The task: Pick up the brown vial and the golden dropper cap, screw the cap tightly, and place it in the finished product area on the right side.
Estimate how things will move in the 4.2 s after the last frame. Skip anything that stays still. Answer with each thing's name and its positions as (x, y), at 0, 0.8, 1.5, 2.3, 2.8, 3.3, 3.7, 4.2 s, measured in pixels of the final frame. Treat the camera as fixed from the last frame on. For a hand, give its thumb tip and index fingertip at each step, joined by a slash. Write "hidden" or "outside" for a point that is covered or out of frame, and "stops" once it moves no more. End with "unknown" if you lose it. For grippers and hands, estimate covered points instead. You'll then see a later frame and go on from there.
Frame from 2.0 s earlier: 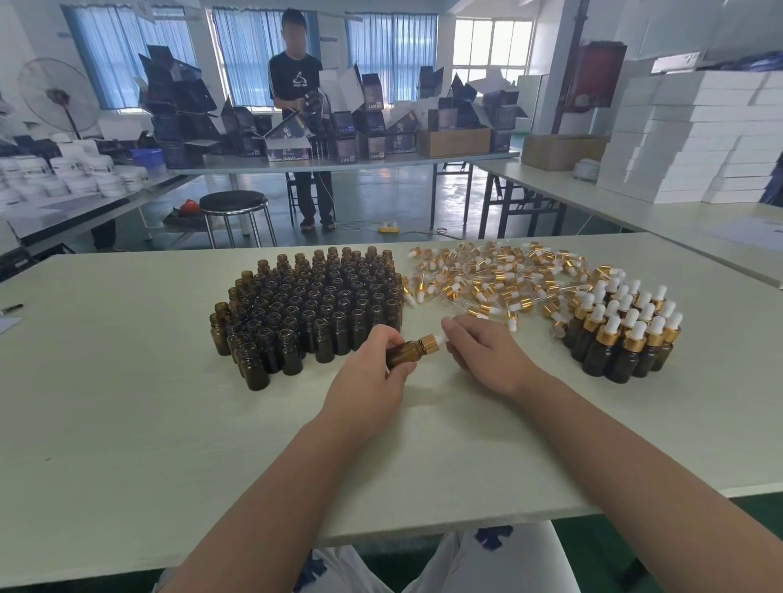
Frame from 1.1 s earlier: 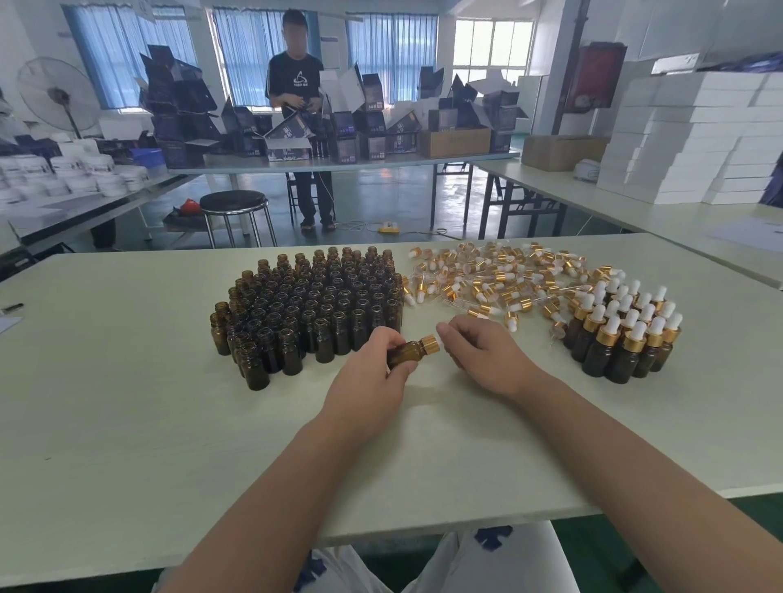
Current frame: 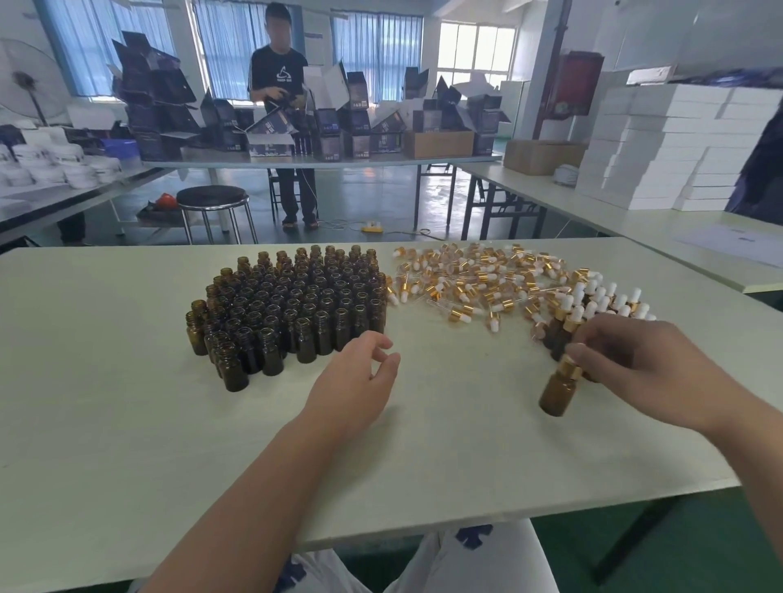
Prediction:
brown glass vial: (558, 394) (656, 352) stops
gold dropper cap: (570, 366) (669, 330) (664, 329) stops
gold dropper cap: hidden hidden hidden hidden (507, 309) (381, 328) (385, 321) (398, 315)
left hand: (394, 349)/(392, 339) (391, 358)/(396, 351) (392, 359)/(397, 352) (394, 360)/(397, 354) (391, 360)/(397, 356) (377, 322)/(386, 332) (382, 327)/(388, 336) (384, 335)/(395, 325)
right hand: (571, 351)/(576, 364) (668, 316)/(667, 322) (656, 309)/(657, 314) (495, 342)/(507, 326) (494, 328)/(507, 342) (409, 324)/(405, 331) (385, 364)/(395, 339) (382, 323)/(384, 323)

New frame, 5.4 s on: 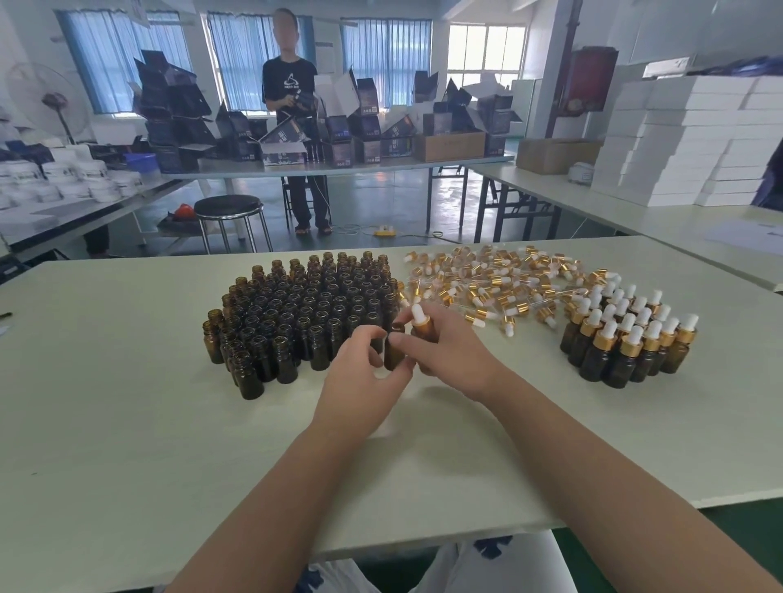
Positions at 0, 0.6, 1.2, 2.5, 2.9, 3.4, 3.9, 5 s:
brown glass vial: (394, 348) (386, 353) (396, 361) stops
gold dropper cap: (421, 323) (432, 312) (449, 303) (410, 340) (415, 346) (413, 346) stops
left hand: (411, 352)/(391, 333) (398, 354)/(397, 354) (412, 364)/(412, 358) (409, 363)/(405, 363) (414, 366)/(409, 365) (411, 366)/(405, 368) (410, 366)/(405, 367) (413, 359)/(403, 360)
right hand: (388, 335)/(392, 332) (423, 295)/(411, 319) (443, 286)/(429, 304) (404, 315)/(414, 336) (410, 306)/(429, 346) (409, 316)/(430, 353) (412, 321)/(428, 358) (408, 317)/(416, 338)

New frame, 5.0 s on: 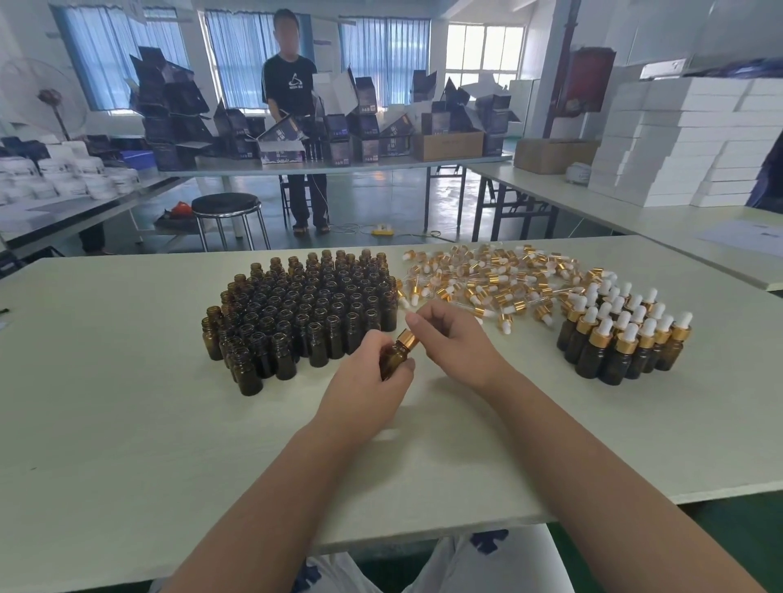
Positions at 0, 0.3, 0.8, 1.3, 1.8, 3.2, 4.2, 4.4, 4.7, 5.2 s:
brown glass vial: (393, 358) (394, 349) (503, 304) (558, 317) (558, 321) stops
gold dropper cap: (409, 337) (410, 327) (506, 278) (560, 296) (564, 302) stops
brown glass vial: (372, 323) (372, 323) (372, 323) (372, 323) (372, 323) (386, 344) (371, 340) (379, 344) stops
gold dropper cap: hidden hidden hidden hidden hidden (448, 313) (435, 312) (439, 310) (431, 316) (440, 315)
left hand: (411, 356)/(401, 357) (405, 344)/(408, 342) (401, 350)/(407, 362) (402, 364)/(410, 370) (399, 367)/(411, 370) (387, 346)/(366, 308) (386, 334)/(380, 326) (393, 345)/(388, 325) (391, 352)/(384, 333) (386, 354)/(387, 332)
right hand: (407, 314)/(414, 335) (413, 306)/(414, 317) (495, 260)/(505, 271) (552, 279)/(557, 281) (545, 275)/(553, 272) (435, 314)/(431, 299) (441, 298)/(429, 297) (446, 296)/(433, 297) (438, 301)/(423, 302) (447, 298)/(434, 308)

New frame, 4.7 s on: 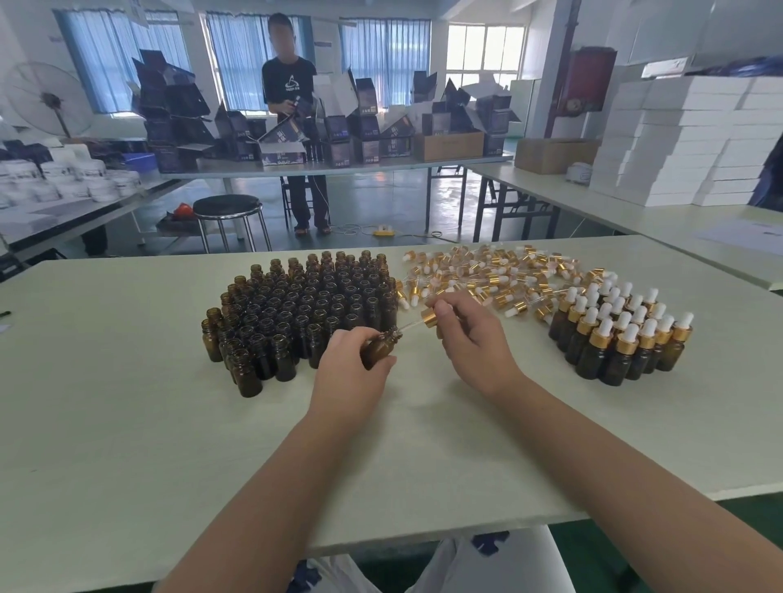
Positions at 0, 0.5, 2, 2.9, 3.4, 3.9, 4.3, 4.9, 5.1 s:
brown glass vial: (379, 347) (382, 348) (389, 356) (394, 356) (398, 353) (403, 346) (452, 339) (538, 331) (547, 328)
gold dropper cap: (431, 317) (439, 316) (421, 346) (423, 342) (425, 337) (429, 329) (456, 312) (540, 306) (550, 304)
left hand: (390, 353)/(384, 335) (385, 355)/(387, 333) (390, 360)/(400, 335) (398, 364)/(404, 339) (404, 360)/(404, 337) (402, 345)/(405, 335) (400, 346)/(403, 343) (400, 355)/(407, 358) (399, 356)/(406, 358)
right hand: (437, 302)/(422, 303) (447, 299)/(433, 309) (424, 323)/(439, 357) (432, 317)/(441, 347) (433, 318)/(436, 335) (438, 314)/(437, 326) (459, 289)/(462, 294) (532, 291)/(539, 290) (543, 286)/(548, 288)

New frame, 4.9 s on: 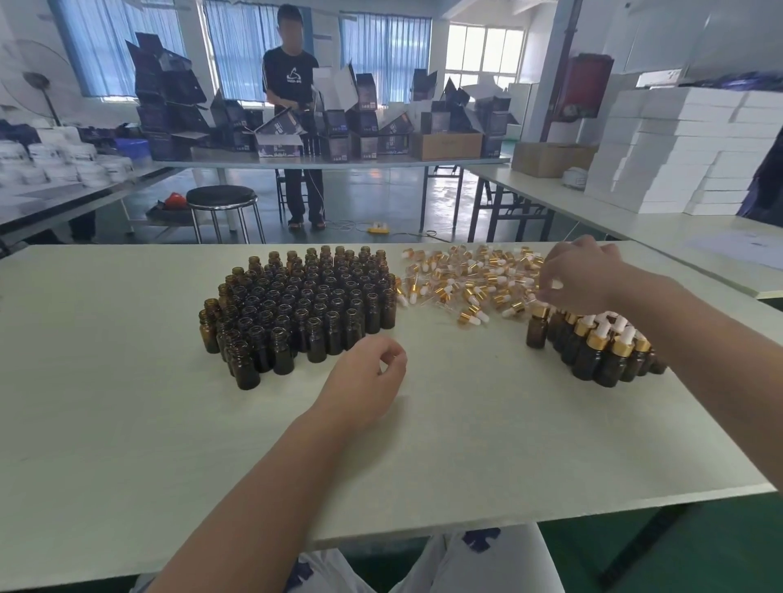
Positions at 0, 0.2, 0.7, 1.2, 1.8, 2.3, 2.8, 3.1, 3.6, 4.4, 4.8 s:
gold dropper cap: (541, 307) (550, 305) (551, 307) (558, 306) stops
brown glass vial: (354, 328) (354, 328) (354, 328) (359, 324) (364, 329) (366, 333) (381, 338) (386, 340) (387, 344) (386, 351) (388, 354)
gold dropper cap: (470, 319) (470, 319) (470, 319) (460, 318) (449, 316) (418, 326) (430, 324) (438, 319) (427, 332) (413, 338) (413, 345)
left hand: (400, 351)/(407, 355) (399, 352)/(406, 355) (398, 353)/(406, 351) (381, 344)/(363, 298) (379, 349)/(355, 301) (397, 340)/(353, 315) (390, 336)/(382, 327) (395, 337)/(392, 329) (397, 347)/(397, 332) (399, 350)/(398, 332) (402, 354)/(402, 338)
right hand: (531, 292)/(538, 291) (542, 287)/(547, 290) (539, 289)/(541, 281) (458, 327)/(461, 286) (437, 314)/(441, 305) (403, 327)/(402, 308) (431, 303)/(420, 306) (441, 296)/(428, 301) (418, 308)/(417, 324) (414, 326)/(414, 334) (414, 321)/(426, 352)

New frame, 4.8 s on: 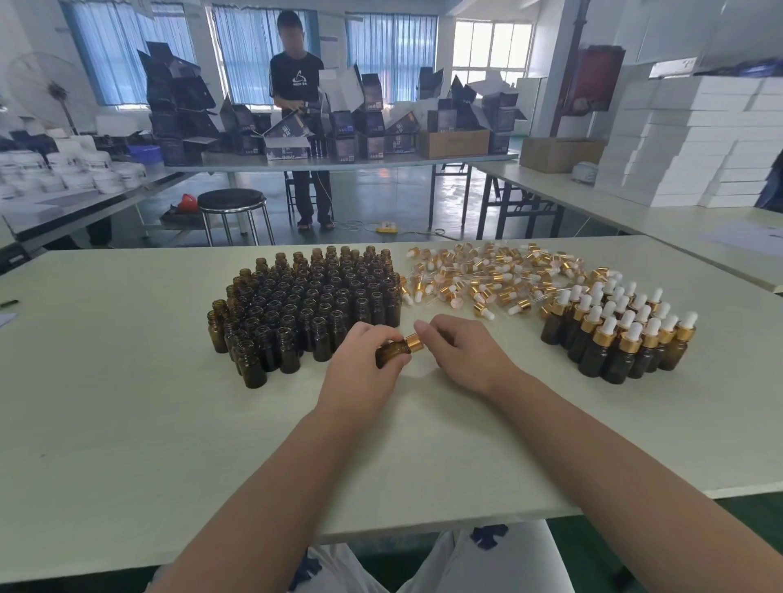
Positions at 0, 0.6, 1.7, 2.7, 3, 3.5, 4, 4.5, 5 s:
brown glass vial: (391, 352) (392, 354) (392, 353) (557, 334) stops
gold dropper cap: (416, 342) (416, 344) (415, 342) (563, 309) (567, 314) stops
left hand: (405, 352)/(405, 336) (406, 354)/(406, 338) (405, 351)/(405, 336) (390, 345)/(401, 339) (387, 346)/(400, 340) (377, 342)/(359, 300) (361, 336)/(321, 297) (363, 335)/(332, 304) (368, 329)/(357, 320)
right hand: (417, 319)/(429, 350) (419, 321)/(435, 350) (419, 331)/(422, 337) (555, 293)/(558, 295) (559, 299)/(560, 298) (465, 302)/(465, 284) (465, 320)/(467, 288) (470, 312)/(468, 297) (461, 286)/(457, 294)

